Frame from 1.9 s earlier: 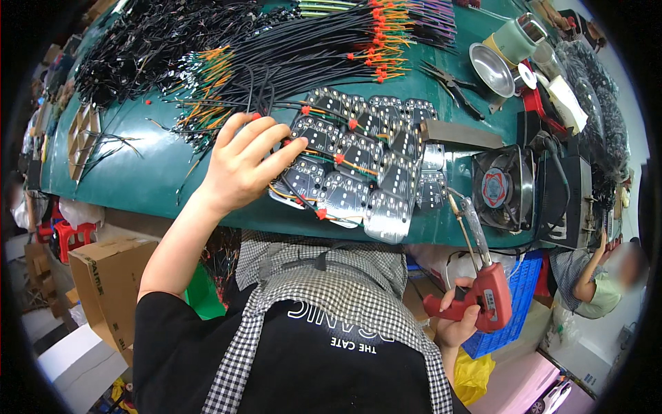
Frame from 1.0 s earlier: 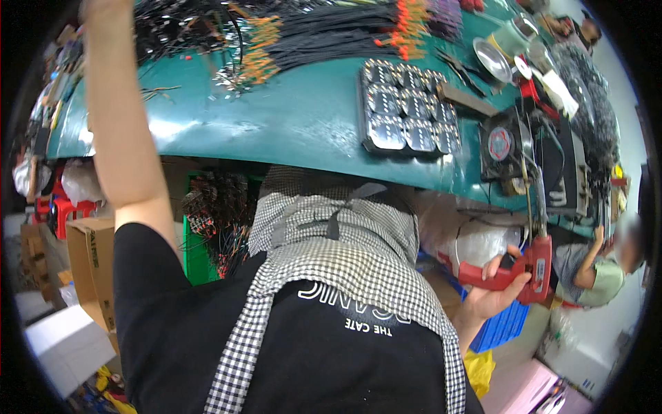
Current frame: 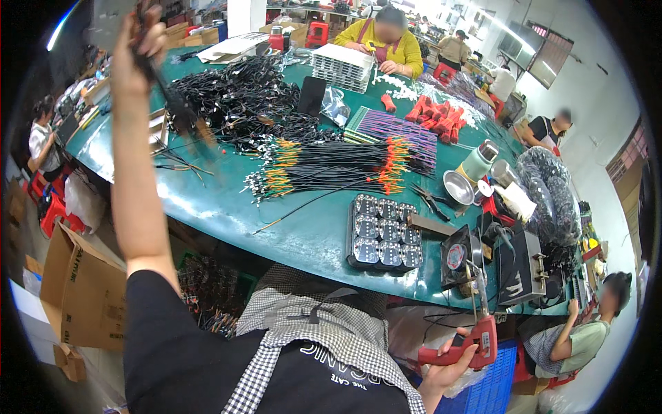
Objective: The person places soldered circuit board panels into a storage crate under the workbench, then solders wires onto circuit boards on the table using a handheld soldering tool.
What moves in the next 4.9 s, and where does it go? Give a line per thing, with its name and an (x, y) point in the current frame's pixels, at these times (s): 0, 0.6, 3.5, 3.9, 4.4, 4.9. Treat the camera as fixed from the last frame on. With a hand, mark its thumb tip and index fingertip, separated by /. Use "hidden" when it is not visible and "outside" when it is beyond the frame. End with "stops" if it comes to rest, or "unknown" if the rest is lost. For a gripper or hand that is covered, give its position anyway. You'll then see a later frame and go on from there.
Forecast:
red soldering gun: (483, 333) (466, 273) (457, 267) (452, 266) (451, 267) (430, 263)
circuit board panel with soldered cables: (145, 47) (70, 297) hidden hidden hidden hidden
black cable with red grommet: (305, 205) (305, 205) (305, 205) (308, 185) (313, 158) (287, 203)
left hand: (125, 23)/(149, 2) (85, 323)/(76, 313) (284, 95)/(285, 79) (367, 188)/(364, 184) (353, 160)/(356, 161) (337, 221)/(348, 210)
right hand: (478, 346)/(476, 328) (466, 287)/(466, 269) (454, 275)/(450, 264) (449, 275)/(447, 264) (448, 277)/(444, 267) (424, 273)/(417, 267)

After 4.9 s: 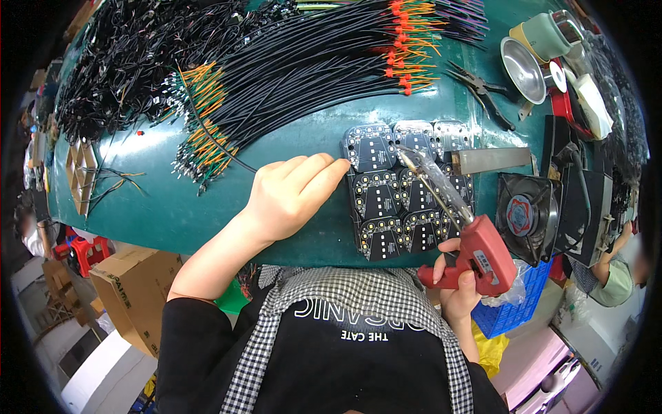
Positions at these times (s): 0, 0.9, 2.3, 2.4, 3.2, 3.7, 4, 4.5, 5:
red soldering gun: (480, 240) (452, 246) (450, 254) (450, 255) (492, 247) (494, 244) (491, 251) (492, 249) (474, 252)
black cable with red grommet: (243, 165) (259, 172) (259, 175) (259, 175) (255, 183) stops
black cable with red grommet: hidden hidden hidden hidden hidden (276, 103) (284, 92) (292, 137) (302, 155)
left hand: (325, 181)/(338, 163) (336, 185)/(345, 169) (335, 189)/(345, 172) (334, 189)/(345, 172) (329, 105)/(336, 84) (345, 88)/(339, 73) (377, 61)/(370, 56) (381, 160)/(389, 149) (368, 185)/(389, 166)
right hand: (467, 276)/(460, 229) (439, 279)/(425, 259) (413, 284)/(431, 246) (413, 284)/(431, 246) (476, 278)/(472, 235) (480, 275)/(479, 231) (476, 281)/(476, 237) (474, 281)/(471, 237) (455, 284)/(458, 239)

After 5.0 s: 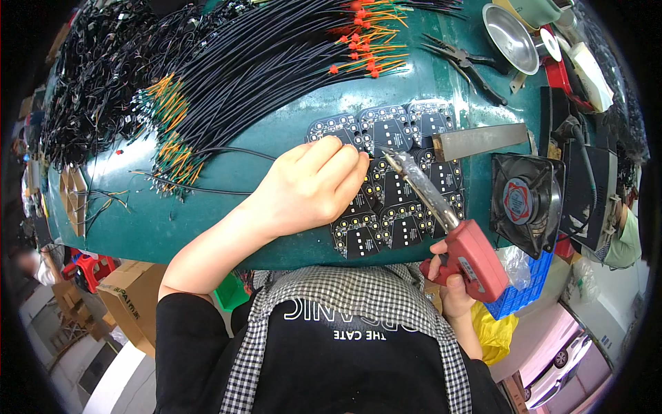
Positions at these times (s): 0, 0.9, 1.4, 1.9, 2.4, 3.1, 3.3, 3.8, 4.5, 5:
red soldering gun: (467, 243) (466, 245) (464, 237) (457, 235) (489, 234) (495, 240) (485, 244) (482, 244) (488, 248) (483, 238)
black cable with red grommet: hidden hidden hidden hidden (262, 103) (291, 150) stops
left hand: (340, 179)/(361, 157) (341, 180)/(362, 158) (344, 170)/(356, 149) (348, 172)/(357, 153) (349, 108)/(354, 90) (389, 167)/(399, 153) (386, 169)/(406, 150) (387, 169)/(401, 151) (386, 167)/(400, 152) (386, 158)/(402, 143)
right hand: (446, 281)/(450, 229) (434, 282)/(450, 227) (448, 274)/(440, 235) (425, 274)/(446, 224) (468, 276)/(468, 219) (476, 275)/(478, 226) (467, 277)/(466, 232) (462, 276)/(468, 233) (459, 280)/(474, 229) (462, 270)/(464, 228)

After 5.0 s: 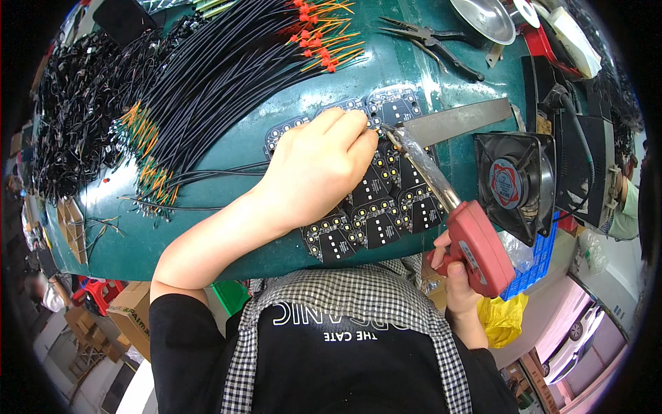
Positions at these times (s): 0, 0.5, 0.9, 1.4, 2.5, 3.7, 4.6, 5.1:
red soldering gun: (471, 228) (467, 226) (490, 234) (496, 244) (430, 266) (428, 273) (493, 269) (485, 270)
black cable with red grommet: hidden hidden hidden (239, 108) (238, 143) (237, 142) (232, 137) (232, 137)
black cable with red grommet: hidden hidden hidden hidden hidden hidden (253, 95) (236, 153)
left hand: (354, 154)/(369, 137) (352, 157)/(368, 137) (352, 121)/(357, 102) (336, 68)/(344, 54) (282, 233)/(291, 214) (288, 235)/(294, 216) (357, 67)/(350, 64) (317, 231)/(338, 208)
right hand: (449, 265)/(451, 218) (434, 268)/(451, 215) (463, 276)/(464, 216) (471, 284)/(470, 226) (401, 304)/(412, 252) (399, 310)/(415, 257) (472, 306)/(469, 247) (466, 309)/(454, 253)

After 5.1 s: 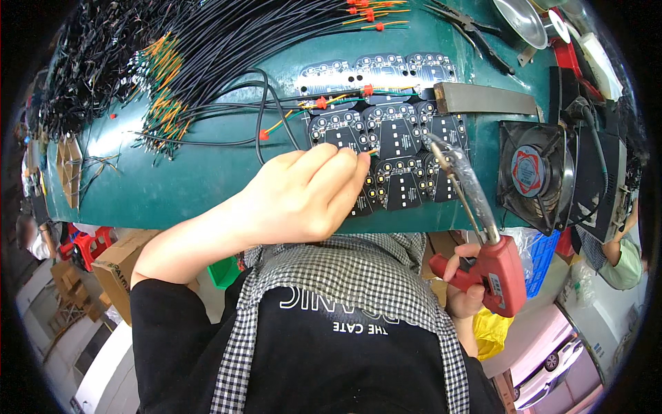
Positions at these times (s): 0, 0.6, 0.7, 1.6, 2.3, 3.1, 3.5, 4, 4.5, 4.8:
red soldering gun: (498, 260) (475, 255) (472, 255) (465, 252) (461, 252) (495, 250) (497, 256) (497, 256) (482, 248) (477, 245)
black cable with red grommet: (264, 85) (266, 85) (266, 85) (267, 85) (266, 86) (279, 90) stops
black cable with red grommet: hidden hidden hidden hidden hidden (268, 41) (281, 28) (302, 114) stops
left hand: (334, 183)/(363, 159) (337, 185)/(364, 155) (337, 186)/(363, 154) (337, 183)/(359, 153) (339, 186)/(365, 157) (377, 32)/(382, 25) (384, 12)/(376, 11) (380, 170)/(410, 146) (378, 165)/(405, 141) (378, 166)/(404, 141)
right hand: (477, 296)/(466, 240) (452, 290)/(443, 243) (446, 288)/(444, 243) (428, 284)/(448, 235) (425, 284)/(444, 239) (474, 287)/(464, 232) (476, 293)/(467, 238) (477, 289)/(472, 235) (453, 278)/(462, 228) (445, 274)/(461, 230)

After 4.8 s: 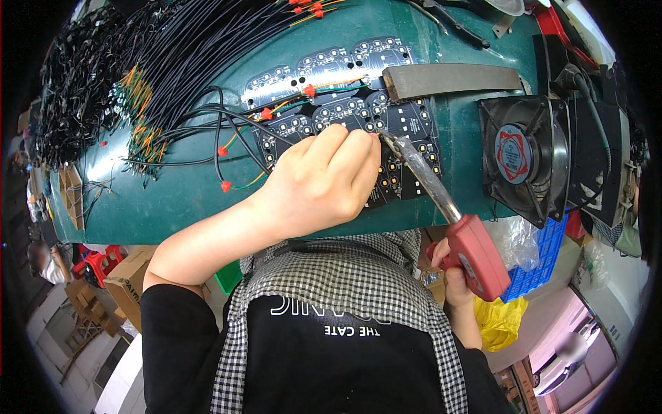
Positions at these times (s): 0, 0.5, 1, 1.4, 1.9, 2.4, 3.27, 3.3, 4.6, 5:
red soldering gun: (469, 239) (484, 246) (477, 244) (471, 238) (477, 239) (484, 242) (468, 242) (468, 242) (482, 244) (486, 245)
left hand: (344, 167)/(367, 138) (346, 164)/(369, 134) (352, 166)/(370, 142) (344, 165)/(365, 136) (343, 166)/(364, 137) (349, 170)/(372, 140) (347, 166)/(366, 142) (348, 167)/(366, 142) (355, 164)/(365, 147) (329, 5)/outside
right hand: (434, 272)/(451, 224) (454, 284)/(457, 223) (457, 282)/(451, 227) (442, 275)/(452, 216) (454, 280)/(452, 220) (460, 282)/(460, 221) (436, 276)/(450, 221) (440, 277)/(451, 221) (459, 284)/(458, 224) (465, 281)/(470, 221)

